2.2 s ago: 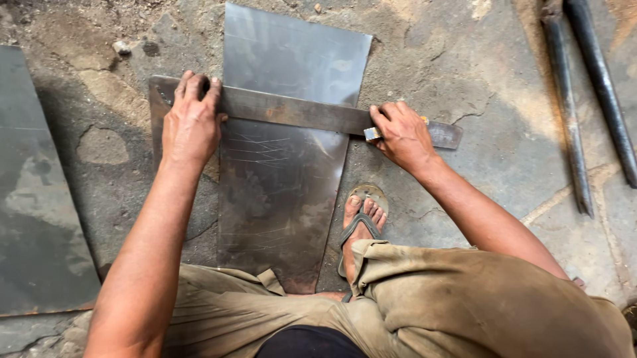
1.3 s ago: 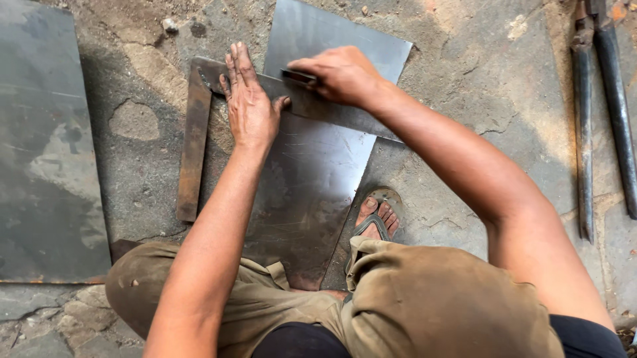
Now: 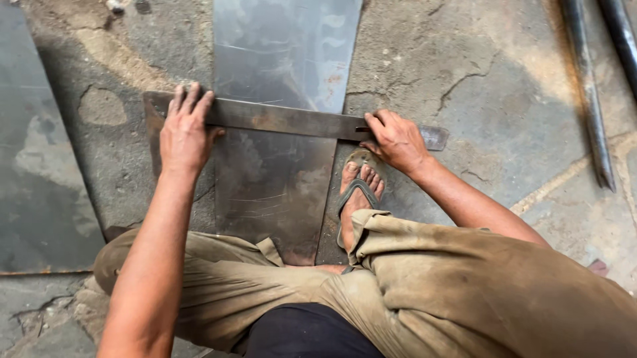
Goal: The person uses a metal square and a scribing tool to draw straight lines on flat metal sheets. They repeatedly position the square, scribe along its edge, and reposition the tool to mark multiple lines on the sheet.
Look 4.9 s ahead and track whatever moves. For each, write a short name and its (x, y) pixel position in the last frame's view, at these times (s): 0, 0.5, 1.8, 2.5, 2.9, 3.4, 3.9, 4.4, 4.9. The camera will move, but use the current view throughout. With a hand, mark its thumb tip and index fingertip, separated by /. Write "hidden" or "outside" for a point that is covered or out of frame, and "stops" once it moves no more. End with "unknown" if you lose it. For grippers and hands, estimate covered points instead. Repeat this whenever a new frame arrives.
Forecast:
L-shaped steel square: (274, 118) (279, 125) (269, 116) (273, 116) (271, 112) (274, 111) (269, 108) (272, 105) (274, 102)
small flat scribing tool: (365, 129) (370, 136) (357, 129) (360, 129) (372, 92) (235, 89) (329, 96) (376, 98) (367, 105)
left hand: (220, 135)/(209, 93) (227, 138)/(216, 98) (217, 126)/(206, 89) (219, 126)/(209, 88) (224, 123)/(215, 83) (228, 119)/(221, 79) (229, 121)/(220, 79) (222, 117)/(213, 76) (236, 183)/(202, 177)
right hand: (362, 149)/(367, 117) (368, 153)/(372, 122) (359, 144)/(360, 113) (360, 144)/(362, 112) (369, 106)/(370, 92) (252, 87)/(239, 82) (344, 100)/(321, 90) (376, 100)/(371, 100) (350, 138)/(362, 105)

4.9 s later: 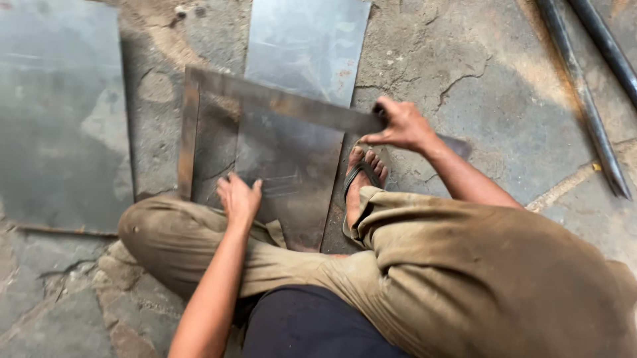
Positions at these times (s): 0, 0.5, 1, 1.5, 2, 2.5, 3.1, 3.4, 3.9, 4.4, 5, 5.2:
L-shaped steel square: (299, 107) (444, 14) (454, 47) (291, 118) (294, 119) (287, 122) (283, 125) (287, 128) (287, 128) (283, 128) (284, 125) (288, 126)
small flat scribing tool: (380, 112) (487, 89) (496, 111) (363, 121) (399, 138) (394, 152) (394, 158) (395, 160) (396, 160) (394, 161) (404, 151) (377, 115)
long tapered metal sheet: (297, 104) (307, 81) (310, 56) stops
left hand: (259, 184)/(229, 177) (239, 115)/(236, 125) (235, 49)/(224, 42) (242, 122)/(234, 89) (245, 127)/(242, 93) (247, 127)/(246, 95) (240, 131)/(240, 103) (242, 132)/(242, 102) (243, 132)/(243, 104) (243, 133)/(244, 104) (247, 133)/(242, 100) (250, 131)/(239, 97)
right hand: (365, 141)/(376, 114) (446, 95)/(478, 79) (455, 119)/(485, 110) (352, 145)/(362, 119) (390, 158)/(396, 126) (394, 161)/(394, 134) (396, 166)/(394, 140) (396, 168)/(394, 141) (398, 170)/(396, 142) (401, 168)/(395, 141) (403, 160)/(400, 138) (379, 127)/(381, 119)

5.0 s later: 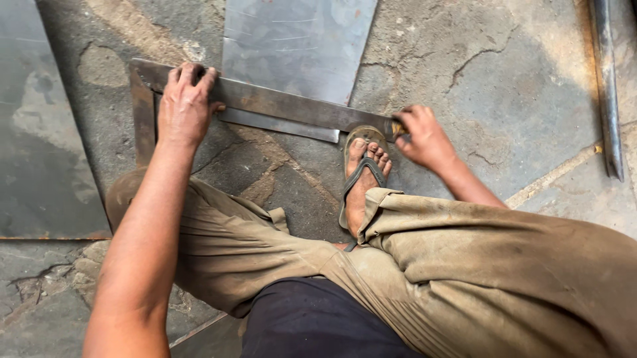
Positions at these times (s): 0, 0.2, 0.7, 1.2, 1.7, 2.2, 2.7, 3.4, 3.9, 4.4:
L-shaped steel square: (264, 100) (268, 99) (262, 100) (264, 97) (259, 101) (248, 18) (334, 35) (345, 34) (321, 86) (327, 87)
small flat scribing tool: (398, 128) (371, 87) (255, 84) (308, 87) (360, 89) (329, 63) (415, 53) (432, 55) (380, 79) (382, 81)
long tapered metal sheet: (296, 32) (296, 32) (296, 32) (296, 32) (296, 32) (296, 32) (319, 5) (363, 17) (373, 71) (373, 71)
left hand: (220, 110)/(211, 69) (223, 106)/(206, 64) (225, 90)/(209, 68) (216, 88)/(204, 64) (210, 106)/(196, 67) (184, 1)/outside (261, 95)/(231, 90) (315, 112)/(297, 118) (257, 104)/(242, 74) (262, 110)/(250, 81)
right hand: (397, 137)/(394, 114) (373, 102)/(374, 92) (275, 79)/(250, 75) (330, 77)/(296, 78) (363, 104)/(358, 83) (339, 52)/(342, 54) (392, 77)/(417, 52) (396, 84)/(431, 56) (370, 99)/(387, 68) (372, 101)/(386, 67)

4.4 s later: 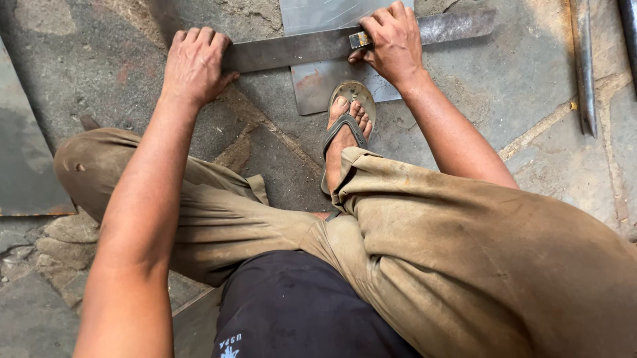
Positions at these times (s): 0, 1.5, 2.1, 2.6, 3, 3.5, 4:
L-shaped steel square: (304, 48) (319, 51) (320, 52) (319, 52) stops
small flat scribing tool: (360, 40) (307, 80) (316, 103) (315, 113) (419, 25) (414, 33) (417, 79)
left hand: (236, 75)/(221, 43) (237, 82)/(224, 56) (239, 81)/(226, 50) (237, 83)/(226, 54) (245, 81)/(233, 49) (240, 81)/(230, 49) (238, 76)/(225, 46)
right hand: (351, 63)/(364, 24) (310, 90)/(310, 75) (312, 114)/(311, 108) (323, 114)/(310, 104) (411, 51)/(422, 10) (410, 55)/(417, 22) (412, 83)/(411, 70)

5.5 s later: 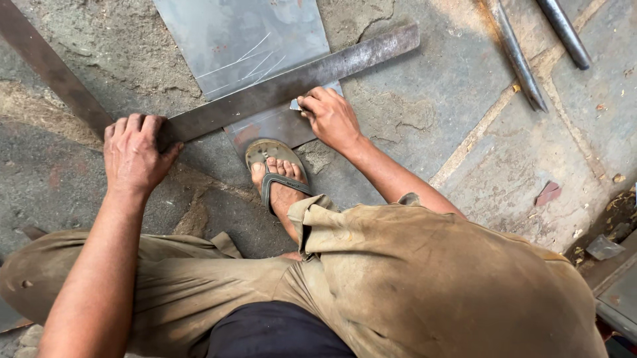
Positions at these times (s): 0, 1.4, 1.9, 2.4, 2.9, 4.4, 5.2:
L-shaped steel square: (254, 98) (244, 106) (244, 106) (249, 100) (252, 98) (218, 29) (222, 44)
small flat scribing tool: (298, 104) (312, 114) (312, 102) (318, 105) (328, 125) (337, 6) outside
left hand: (180, 146)/(158, 123) (173, 153)/(148, 133) (173, 153)/(149, 132) (173, 147)/(151, 125) (175, 148)/(151, 121) (145, 84)/(118, 61) (155, 104)/(123, 78)
right hand: (303, 112)/(301, 103) (314, 122)/(315, 112) (313, 109)/(315, 99) (318, 115)/(317, 113) (326, 135)/(327, 129) (334, 22)/outside (315, 16)/outside

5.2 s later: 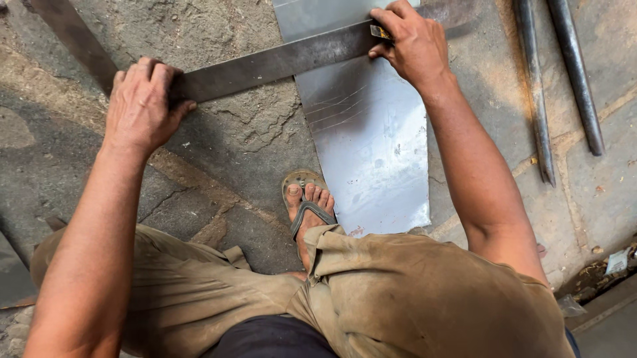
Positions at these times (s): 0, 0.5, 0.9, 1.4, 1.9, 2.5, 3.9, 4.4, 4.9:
L-shaped steel square: (274, 64) (284, 65) (283, 65) (284, 66) (286, 64) (295, 56) (260, 63) (264, 69) (261, 72)
small flat scribing tool: (380, 32) (395, 31) (361, 55) (309, 87) (314, 107) (342, 144) hidden hidden hidden
left hand: (194, 106)/(169, 77) (208, 106)/(187, 78) (209, 107)/(191, 76) (209, 108)/(188, 82) (207, 102)/(192, 80) (207, 98)/(191, 69) (205, 123)/(178, 96) stops
right hand: (368, 55)/(375, 13) (383, 55)/(387, 13) (365, 67)/(359, 35) (312, 96)/(313, 83) (322, 113)/(314, 111) (345, 142)/(340, 138) unknown

